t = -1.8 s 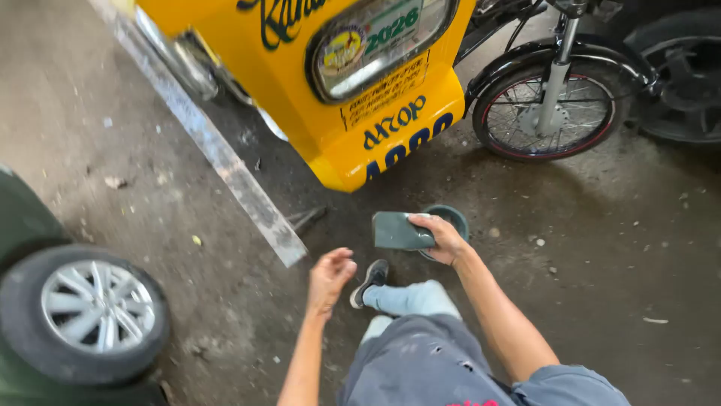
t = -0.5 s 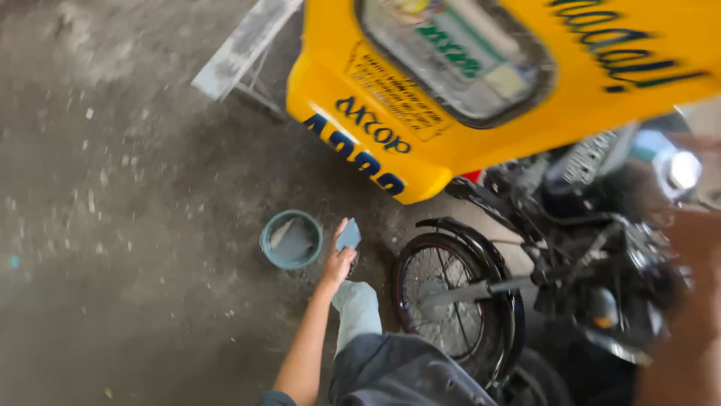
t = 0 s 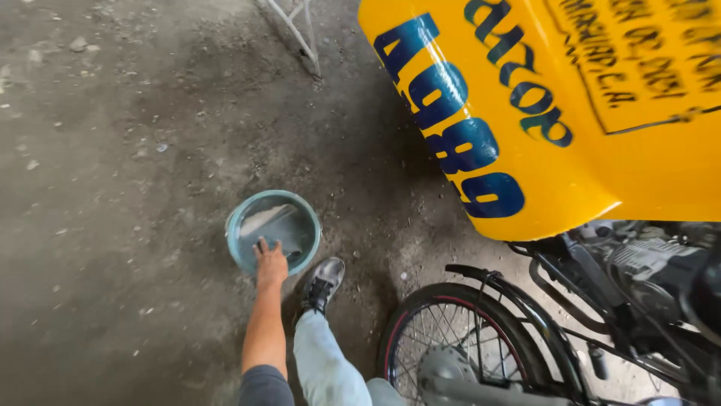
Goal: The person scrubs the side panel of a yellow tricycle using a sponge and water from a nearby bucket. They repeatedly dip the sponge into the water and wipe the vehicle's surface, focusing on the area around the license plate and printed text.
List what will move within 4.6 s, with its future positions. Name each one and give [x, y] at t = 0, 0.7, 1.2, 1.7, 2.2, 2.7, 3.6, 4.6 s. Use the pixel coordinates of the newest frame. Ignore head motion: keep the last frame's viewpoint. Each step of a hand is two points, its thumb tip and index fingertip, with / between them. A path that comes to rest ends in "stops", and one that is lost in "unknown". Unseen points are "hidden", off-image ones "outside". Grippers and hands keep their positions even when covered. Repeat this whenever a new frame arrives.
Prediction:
dark gray-blue sponge pad: [274, 240] [407, 239] outside outside outside outside [619, 139] outside
left hand: [281, 257]/[277, 242] [417, 254]/[396, 219] outside outside outside outside [665, 142]/[604, 117] outside

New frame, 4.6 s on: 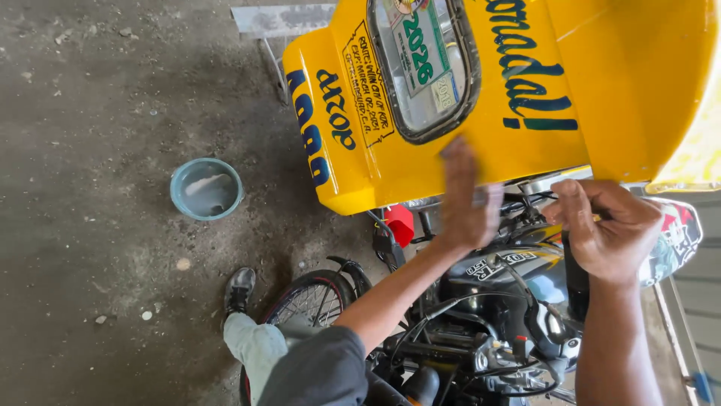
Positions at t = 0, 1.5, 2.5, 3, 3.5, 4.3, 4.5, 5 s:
dark gray-blue sponge pad: [460, 161] [417, 189] [397, 190] [514, 177] [434, 193] [300, 261] [270, 279] [267, 260]
left hand: [486, 182]/[455, 146] [417, 182]/[402, 179] [408, 186]/[397, 180] [504, 208]/[494, 179] [464, 205]/[443, 178] [309, 256]/[298, 244] [283, 280]/[273, 269] [274, 260]/[267, 250]
right hand: [568, 181]/[559, 196] [572, 175]/[568, 188] [546, 171]/[546, 186] [545, 178]/[544, 195] [514, 189]/[517, 193] [403, 191]/[445, 167] [377, 222]/[395, 184] [351, 173]/[363, 138]

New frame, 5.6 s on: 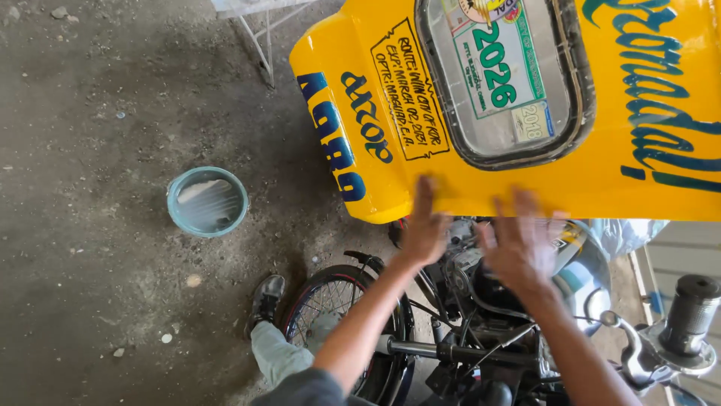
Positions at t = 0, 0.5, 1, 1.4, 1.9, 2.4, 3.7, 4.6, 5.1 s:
dark gray-blue sponge pad: [426, 201] [451, 201] [373, 223] [317, 267] [227, 209] [263, 193] [357, 164] [358, 182] [349, 181]
left hand: [444, 219]/[417, 186] [459, 195]/[431, 175] [370, 221]/[381, 221] [306, 267]/[313, 258] [208, 213]/[220, 214] [245, 181]/[263, 177] [319, 117]/[304, 90] [253, 225]/[253, 221] [235, 233]/[235, 229]
right hand: [476, 230]/[492, 198] [515, 207]/[538, 194] [439, 222]/[456, 200] [317, 267]/[318, 264] [236, 201]/[232, 200] [276, 184]/[266, 182] [340, 166]/[361, 139] [342, 179]/[357, 146] [334, 184]/[346, 153]

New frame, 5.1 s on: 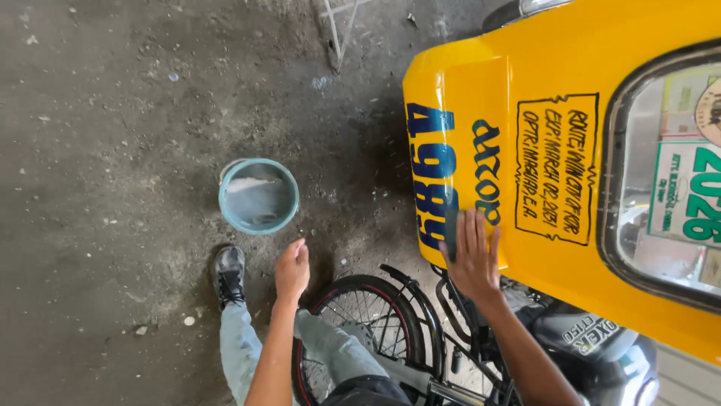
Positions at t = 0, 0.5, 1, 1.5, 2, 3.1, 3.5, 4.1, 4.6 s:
dark gray-blue sponge pad: [462, 231] [457, 218] [466, 201] [477, 108] [429, 6] [420, 81] [410, 83] [442, 52] [476, 28]
left hand: [306, 247]/[304, 240] [280, 242]/[278, 235] [255, 210]/[253, 206] [424, 120]/[417, 99] [445, 6]/[447, 2] [436, 64]/[419, 55] [425, 76]/[405, 71] [468, 46]/[449, 35] [509, 24]/[482, 22]
right hand: [441, 229]/[465, 198] [435, 211]/[464, 181] [440, 198]/[476, 169] [493, 102]/[486, 102] [465, 72]/[479, 57] [445, 88]/[464, 63] [447, 85]/[467, 61] [448, 86]/[470, 63] [450, 102]/[476, 71]

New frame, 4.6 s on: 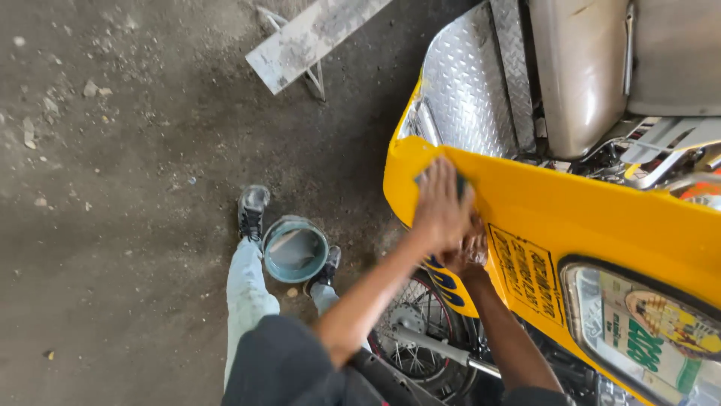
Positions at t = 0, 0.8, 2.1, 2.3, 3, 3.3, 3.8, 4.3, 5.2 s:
dark gray-blue sponge pad: [443, 182] [397, 190] [420, 200] [435, 215] [430, 196] [413, 198] [393, 164] [435, 179] [502, 187]
left hand: [472, 188]/[449, 160] [408, 189]/[395, 166] [440, 209]/[423, 177] [457, 215]/[442, 179] [448, 204]/[431, 172] [422, 200]/[406, 173] [406, 171]/[390, 156] [453, 192]/[431, 163] [502, 175]/[479, 158]
right hand: [433, 239]/[451, 220] [429, 226]/[444, 211] [440, 233]/[456, 217] [442, 226]/[457, 211] [434, 228]/[452, 209] [432, 226]/[446, 210] [433, 227]/[448, 212] [436, 237]/[452, 217] [436, 229]/[451, 216]

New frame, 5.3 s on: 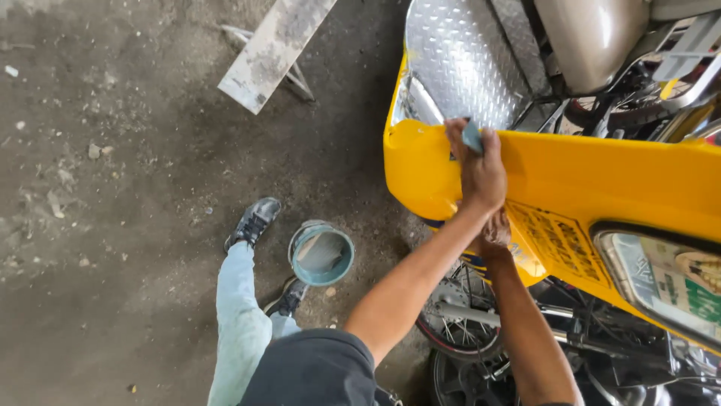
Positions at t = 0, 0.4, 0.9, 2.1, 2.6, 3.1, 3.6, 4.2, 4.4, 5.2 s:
dark gray-blue sponge pad: [472, 138] [442, 155] [404, 173] [409, 277] [335, 258] [372, 257] [551, 326] [474, 229] [510, 278] [504, 259]
left hand: [491, 136]/[459, 123] [468, 173]/[445, 140] [421, 181]/[399, 154] [408, 284]/[412, 270] [443, 199]/[450, 169] [443, 212]/[456, 183] [478, 170]/[463, 135] [491, 213]/[520, 220] [509, 230]/[527, 240] [524, 241]/[535, 242]
right hand: [451, 217]/[463, 199] [453, 216]/[465, 196] [447, 218]/[458, 198] [404, 277]/[413, 261] [347, 259]/[347, 253] [387, 261]/[383, 250] [558, 331]/[571, 320] [473, 209]/[502, 234] [507, 248]/[522, 272] [504, 229]/[516, 257]

